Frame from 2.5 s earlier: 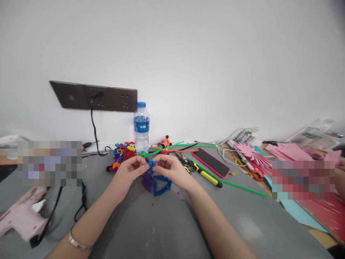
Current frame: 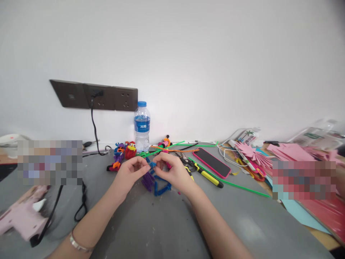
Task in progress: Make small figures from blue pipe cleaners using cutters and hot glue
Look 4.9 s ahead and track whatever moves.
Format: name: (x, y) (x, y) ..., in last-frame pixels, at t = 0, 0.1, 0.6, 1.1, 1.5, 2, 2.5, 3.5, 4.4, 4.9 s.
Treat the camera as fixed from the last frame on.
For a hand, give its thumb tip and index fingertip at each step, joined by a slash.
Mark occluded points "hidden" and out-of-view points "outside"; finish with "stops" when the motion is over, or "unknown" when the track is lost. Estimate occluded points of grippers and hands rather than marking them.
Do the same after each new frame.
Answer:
left hand: (152, 167)/(146, 169) (152, 167)/(146, 168) (152, 165)/(147, 161) (151, 165)/(146, 158) (151, 165)/(145, 156) (151, 165)/(146, 157) (151, 165)/(146, 158) (151, 165)/(146, 157) (151, 164)/(147, 158) (149, 161)/(148, 161)
right hand: (156, 169)/(153, 167) (156, 169)/(153, 167) (156, 168)/(153, 168) (156, 168)/(153, 167) (155, 169)/(153, 167) (154, 169)/(152, 167) (154, 169)/(152, 168) (153, 168)/(153, 167) (154, 169)/(152, 169) (154, 161)/(155, 160)

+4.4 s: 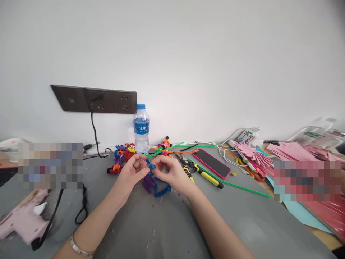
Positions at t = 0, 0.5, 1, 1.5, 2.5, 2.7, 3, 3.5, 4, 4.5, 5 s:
small folded blue pipe cleaner: (151, 166) (153, 162) (153, 163) (150, 161) (151, 164) (151, 163) (152, 162) (152, 159) (151, 159) (145, 156) (146, 156)
left hand: (150, 166)/(146, 159) (149, 163)/(148, 163) (152, 164)/(150, 168) (148, 162)/(146, 169) (150, 166)/(142, 175) (150, 164)/(144, 174) (151, 165)/(145, 174) (149, 166)/(146, 170) (147, 166)/(145, 171) (143, 161)/(141, 164) (144, 161)/(141, 164)
right hand: (153, 171)/(152, 170) (154, 163)/(154, 162) (153, 165)/(156, 166) (152, 167)/(153, 163) (150, 174)/(155, 170) (150, 171)/(154, 169) (150, 170)/(152, 168) (151, 164)/(154, 164) (151, 164)/(155, 164) (151, 165)/(157, 164) (152, 162)/(162, 168)

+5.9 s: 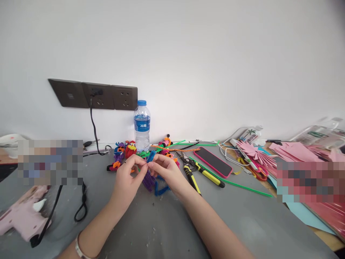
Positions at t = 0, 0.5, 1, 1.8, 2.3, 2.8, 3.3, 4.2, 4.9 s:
small folded blue pipe cleaner: (151, 157) (151, 156) (153, 154) (152, 157) (153, 160) (147, 155) (143, 152) (142, 151) (140, 150)
yellow and black pliers: (194, 169) (194, 169) (194, 169) (194, 169) (194, 169) (194, 169) (192, 170) (199, 169) (191, 155)
left hand: (145, 164)/(145, 171) (145, 165)/(145, 171) (149, 161)/(148, 163) (150, 160)/(152, 167) (149, 162)/(150, 169) (144, 157)/(142, 164) (140, 155)/(138, 164) (139, 154)/(136, 164) (138, 152)/(136, 160)
right hand: (148, 163)/(152, 166) (148, 162)/(151, 169) (151, 159)/(152, 166) (149, 165)/(153, 164) (149, 167)/(152, 166) (152, 174)/(150, 157) (187, 169)/(195, 164) (194, 164)/(195, 165) (179, 153)/(176, 137)

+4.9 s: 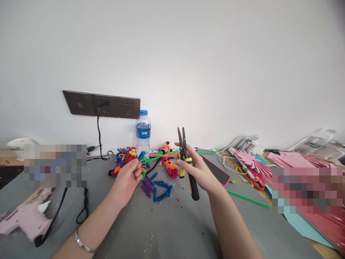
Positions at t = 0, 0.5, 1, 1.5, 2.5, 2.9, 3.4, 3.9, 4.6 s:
small folded blue pipe cleaner: (141, 156) (141, 155) (142, 156) (142, 156) (141, 153) (138, 154) (135, 155) (156, 140) (143, 149)
yellow and black pliers: (187, 162) (163, 170) (163, 171) (163, 171) (160, 172) (158, 172) (154, 176) (171, 169) (160, 175)
left hand: (139, 158)/(137, 165) (139, 159)/(136, 167) (140, 160)/(134, 170) (141, 159)/(134, 171) (161, 179)/(160, 171) (163, 179)/(159, 168) (161, 178)/(158, 164) (156, 174)/(159, 163) (163, 187)/(162, 164)
right hand: (177, 160)/(175, 145) (166, 176)/(153, 158) (165, 179)/(157, 154) (166, 180)/(155, 156) (161, 180)/(158, 147) (160, 182)/(156, 148) (156, 186)/(152, 150) (163, 172)/(164, 147) (155, 179)/(156, 154)

